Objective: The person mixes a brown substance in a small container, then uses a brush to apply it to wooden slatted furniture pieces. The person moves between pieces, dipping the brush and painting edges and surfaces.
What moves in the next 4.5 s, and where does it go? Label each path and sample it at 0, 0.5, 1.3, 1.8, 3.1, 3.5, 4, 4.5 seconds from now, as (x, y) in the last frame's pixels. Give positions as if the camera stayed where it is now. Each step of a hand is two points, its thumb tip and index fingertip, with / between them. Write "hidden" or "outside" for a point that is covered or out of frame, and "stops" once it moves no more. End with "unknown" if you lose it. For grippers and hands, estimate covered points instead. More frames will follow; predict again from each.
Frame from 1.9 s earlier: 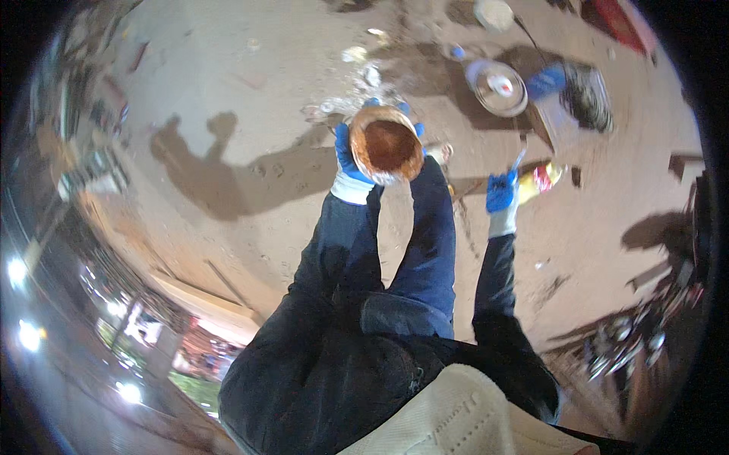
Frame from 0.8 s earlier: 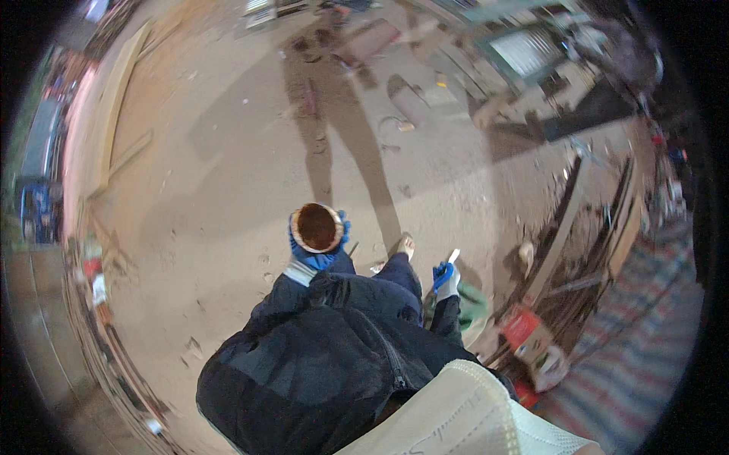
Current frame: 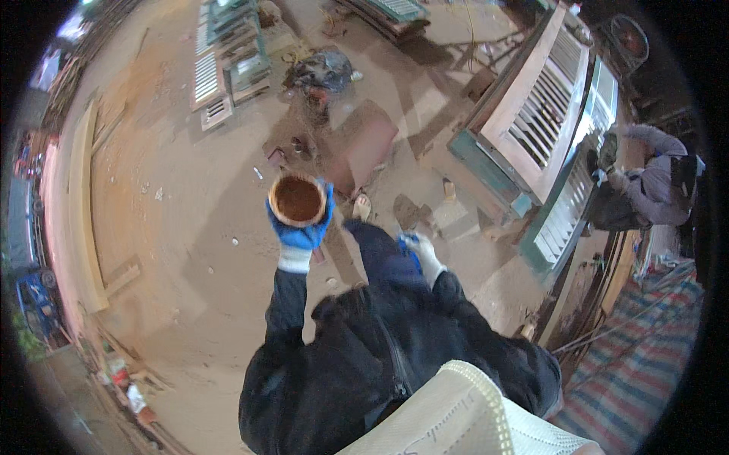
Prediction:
small round container of brown paste: (297, 200) (304, 49) outside outside outside outside stops
narrow metal putty scraper: (417, 213) (388, 96) (477, 28) outside hidden outside outside outside
left hand: (248, 219)/(283, 197) (272, 67)/(302, 70) outside outside outside outside outside outside
right hand: (378, 248)/(376, 247) (389, 103)/(386, 104) (475, 27)/(474, 29) outside outside outside outside outside

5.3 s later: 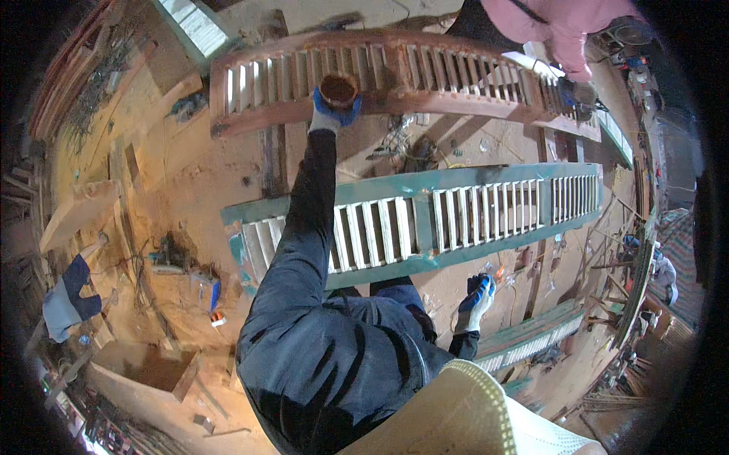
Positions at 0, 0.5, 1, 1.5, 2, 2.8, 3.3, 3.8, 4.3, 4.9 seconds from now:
narrow metal putty scraper: (487, 271) (485, 243) (481, 235) (519, 211) (506, 175) (455, 138) (348, 91) stops
green shutter with white slats: (442, 220) (423, 211) (438, 214) (457, 207) (436, 201) (340, 197) (396, 217) (387, 220) (382, 220) (374, 216)
left hand: (304, 89)/(331, 82) (299, 222)/(315, 217) (280, 273)/(292, 271) (241, 256)/(243, 252) (278, 238)/(232, 232) (165, 240)/(175, 225) (153, 272)/(170, 247) (154, 282)/(173, 260) (154, 280)/(173, 256) (150, 277)/(168, 251)
right hand: (484, 274)/(480, 271) (470, 246)/(469, 243) (479, 236)/(475, 231) (511, 209)/(504, 208) (508, 191)/(512, 183) (460, 147)/(459, 142) (357, 91)/(360, 84) (343, 93)/(345, 87) (347, 92)/(350, 83) (349, 90)/(356, 86)

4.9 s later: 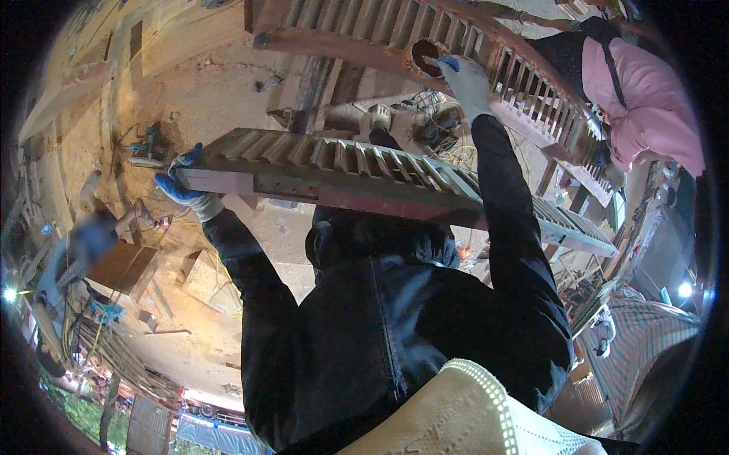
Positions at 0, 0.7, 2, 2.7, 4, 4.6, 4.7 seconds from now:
narrow metal putty scraper: (434, 61) (436, 98) (207, 183) (211, 184) (227, 170) (217, 179) (220, 183)
green shutter with white slats: (404, 185) (384, 181) (356, 195) (369, 179) (284, 146) (290, 144) (290, 144)
left hand: (152, 185)/(181, 159) (170, 171)/(192, 151) (220, 142)/(199, 140) (206, 128)/(217, 117) stops
right hand: (439, 63)/(446, 60) (441, 87)/(433, 80) (229, 178)/(208, 182) (231, 180)/(211, 180) (254, 188)/(235, 172) (242, 193)/(225, 178) (243, 196)/(225, 181)

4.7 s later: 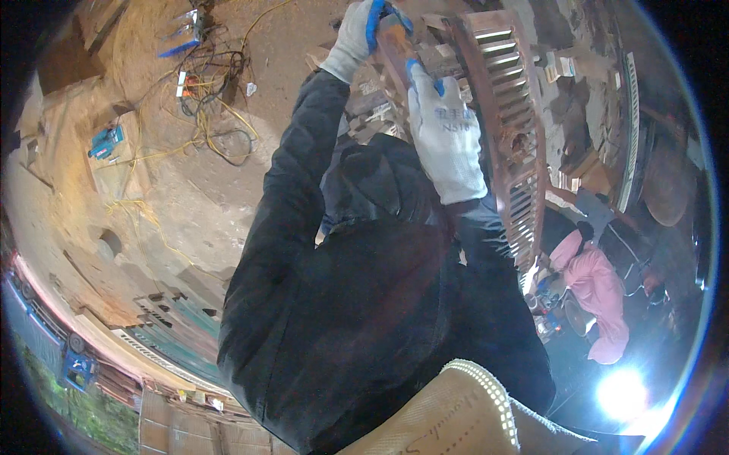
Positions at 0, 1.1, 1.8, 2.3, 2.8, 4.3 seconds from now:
narrow metal putty scraper: (410, 60) (400, 71) (404, 59) (391, 69) (490, 82) (479, 135)
green shutter with white slats: (401, 91) (436, 173) (435, 172) (431, 175) (447, 210) (430, 219)
left hand: (371, 0)/(378, 13) outside/(388, 16) outside/(388, 15) outside/(381, 15) outside outside
right hand: (414, 91)/(417, 66) (416, 98)/(410, 72) (416, 92)/(411, 61) (408, 102)/(404, 69) (482, 108)/(492, 81) (469, 150)/(478, 134)

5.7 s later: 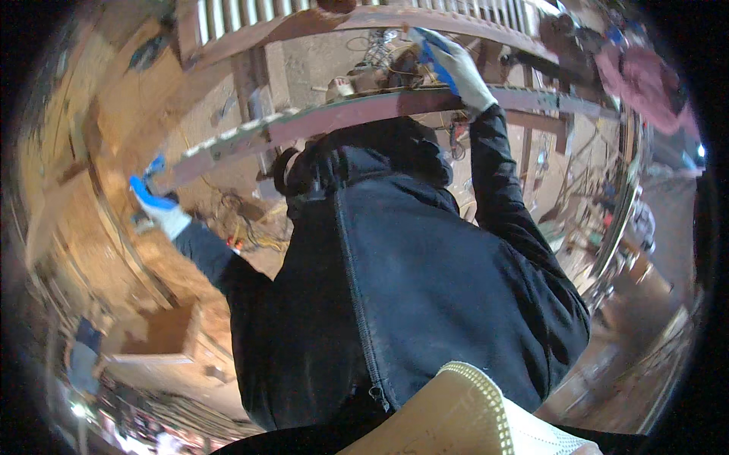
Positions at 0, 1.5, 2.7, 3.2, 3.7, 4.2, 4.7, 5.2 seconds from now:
narrow metal putty scraper: (413, 35) (453, 95) (464, 110) (453, 107) (446, 117) (473, 98) (359, 2) hidden
green shutter with white slats: (382, 107) (426, 92) (428, 104) (425, 103) (424, 104) (415, 107) (402, 113) (399, 114)
left hand: (133, 179)/(147, 162) (361, 117)/(366, 81) (366, 132)/(372, 88) (368, 128)/(368, 95) (371, 128)/(373, 91) (372, 134)/(370, 100) (373, 143)/(378, 109) (379, 146)/(380, 115)
right hand: (428, 46)/(417, 31) (461, 124)/(459, 106) (471, 134)/(471, 125) (453, 136)/(455, 117) (449, 140)/(453, 116) (483, 112)/(467, 98) (367, 2)/outside (336, 8)/(331, 5)

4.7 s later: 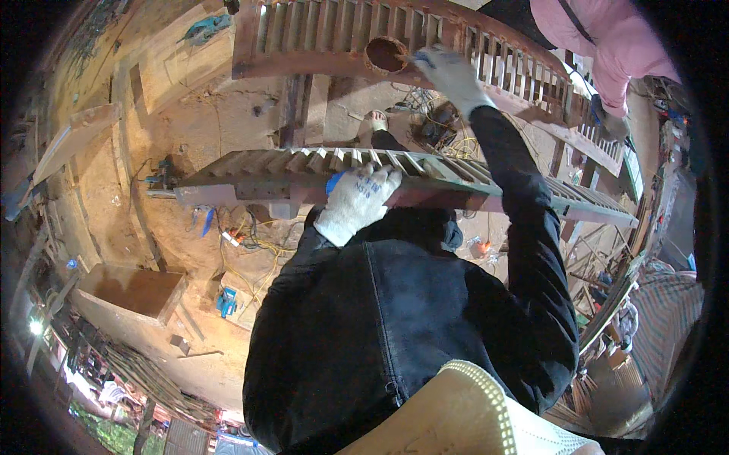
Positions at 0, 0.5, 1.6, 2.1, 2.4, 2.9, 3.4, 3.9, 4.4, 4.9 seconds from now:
narrow metal putty scraper: (410, 58) hidden (386, 56) (435, 59) (533, 164) (468, 183) (467, 181) (478, 186) (484, 189) (469, 189)
green shutter with white slats: (416, 182) (413, 183) (410, 179) (418, 177) (447, 177) (439, 173) (436, 175) stops
left hand: (382, 203)/(395, 173) (387, 207)/(395, 180) (387, 185)/(398, 164) (392, 196)/(392, 167) (382, 192)/(385, 157) (386, 186)/(389, 150) (388, 186)/(391, 153) stops
right hand: (416, 61)/(423, 55) (388, 54)/(384, 49) (391, 54)/(398, 51) (453, 62)/(440, 60) (535, 186)/(528, 174) (470, 208)/(474, 190) (466, 207)/(470, 191) (471, 213)/(477, 198) (481, 212)/(489, 195) (473, 215)/(477, 197)

